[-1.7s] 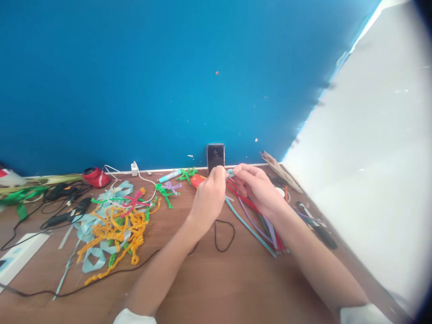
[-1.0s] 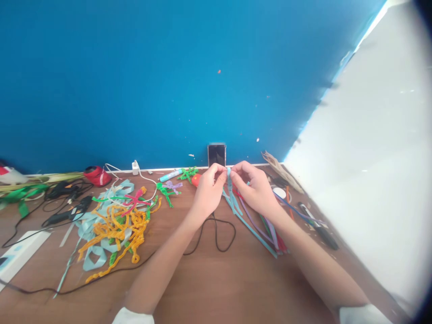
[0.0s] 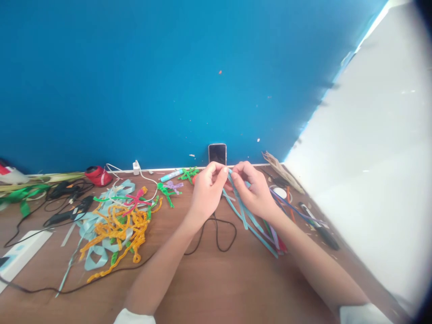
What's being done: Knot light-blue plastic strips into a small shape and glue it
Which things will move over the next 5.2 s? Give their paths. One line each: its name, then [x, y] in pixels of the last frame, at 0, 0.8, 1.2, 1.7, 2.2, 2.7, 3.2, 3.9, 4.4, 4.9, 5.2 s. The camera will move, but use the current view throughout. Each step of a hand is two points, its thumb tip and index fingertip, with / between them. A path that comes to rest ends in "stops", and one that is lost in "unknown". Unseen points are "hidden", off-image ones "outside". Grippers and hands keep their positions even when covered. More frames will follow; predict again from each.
light-blue twisted strip figure: [233, 183] [237, 177] [235, 175] [231, 173] [233, 170] [234, 182] [236, 184] [237, 186] [234, 186] [233, 175] [230, 174]
left hand: [229, 167]/[229, 174] [236, 175]/[234, 174] [233, 176]/[233, 176] [231, 174]/[229, 178] [231, 174]/[230, 176] [234, 173]/[231, 173] [236, 171]/[230, 174] [235, 171]/[235, 179] [231, 171]/[230, 180] stops

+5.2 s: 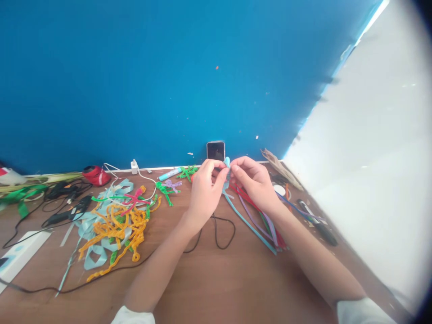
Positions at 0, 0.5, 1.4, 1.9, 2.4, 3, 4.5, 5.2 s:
light-blue twisted strip figure: [227, 172] [226, 172] [228, 172] [228, 173] [226, 170] [229, 176] [229, 182] [231, 182]
right hand: [232, 166]/[231, 170] [230, 174]/[231, 177] [232, 175]/[235, 178] [232, 175]/[234, 177] [230, 176]/[232, 178] [228, 170]/[231, 170] [230, 169]/[228, 171] [229, 177]/[234, 178]

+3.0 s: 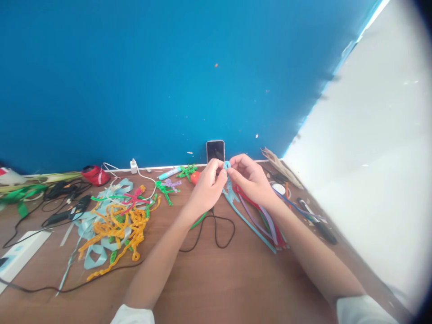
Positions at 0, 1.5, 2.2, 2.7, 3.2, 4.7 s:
right hand: [227, 170]/[230, 169] [229, 168]/[227, 170] [228, 177]/[233, 177] [231, 171]/[234, 176] [230, 171]/[233, 177] [236, 172]/[239, 178]

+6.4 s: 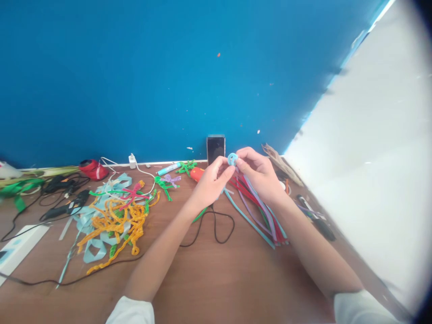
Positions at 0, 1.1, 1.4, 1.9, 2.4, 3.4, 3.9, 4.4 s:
light-blue twisted strip figure: [232, 161] [231, 160] [230, 171] [227, 165] [226, 165] [228, 172] [229, 178] [230, 159]
left hand: [235, 166]/[235, 168] [232, 163]/[230, 168] [227, 162]/[226, 164] [225, 165]/[225, 170] [222, 167]/[222, 171] [223, 170]/[224, 175] [223, 167]/[224, 172] [229, 165]/[228, 165]
right hand: [235, 160]/[234, 164] [233, 162]/[234, 166] [231, 165]/[235, 169] [229, 167]/[229, 172] [230, 169]/[232, 172] [231, 169]/[232, 177] [231, 170]/[232, 175] [231, 160]/[233, 166]

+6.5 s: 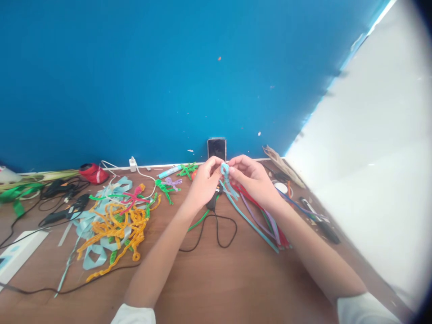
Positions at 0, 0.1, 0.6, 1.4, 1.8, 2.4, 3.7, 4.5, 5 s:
light-blue twisted strip figure: [225, 175] [225, 174] [232, 168] [229, 161] [231, 159] [231, 163] [232, 169] [237, 168] [235, 170]
left hand: [231, 165]/[227, 170] [229, 165]/[226, 170] [230, 165]/[232, 169] [231, 169]/[231, 168] [231, 166]/[229, 171] [230, 165]/[230, 171] [232, 167]/[231, 171] [239, 170]/[236, 176] [236, 168]/[232, 178]
right hand: [228, 169]/[229, 168] [227, 169]/[228, 169] [234, 163]/[237, 168] [233, 170]/[228, 173] [232, 169]/[231, 173] [232, 166]/[236, 169] [234, 166]/[235, 172] [238, 164]/[239, 171] [238, 167]/[237, 173]

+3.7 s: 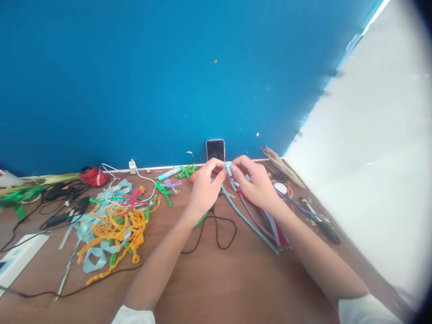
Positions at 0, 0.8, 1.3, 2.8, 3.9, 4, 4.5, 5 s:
left hand: [230, 169]/[228, 172] [236, 171]/[233, 177] [233, 170]/[229, 179] [230, 167]/[219, 167] [236, 174]/[228, 177] [236, 175]/[226, 178] [228, 172]/[225, 175] [234, 173]/[233, 174]

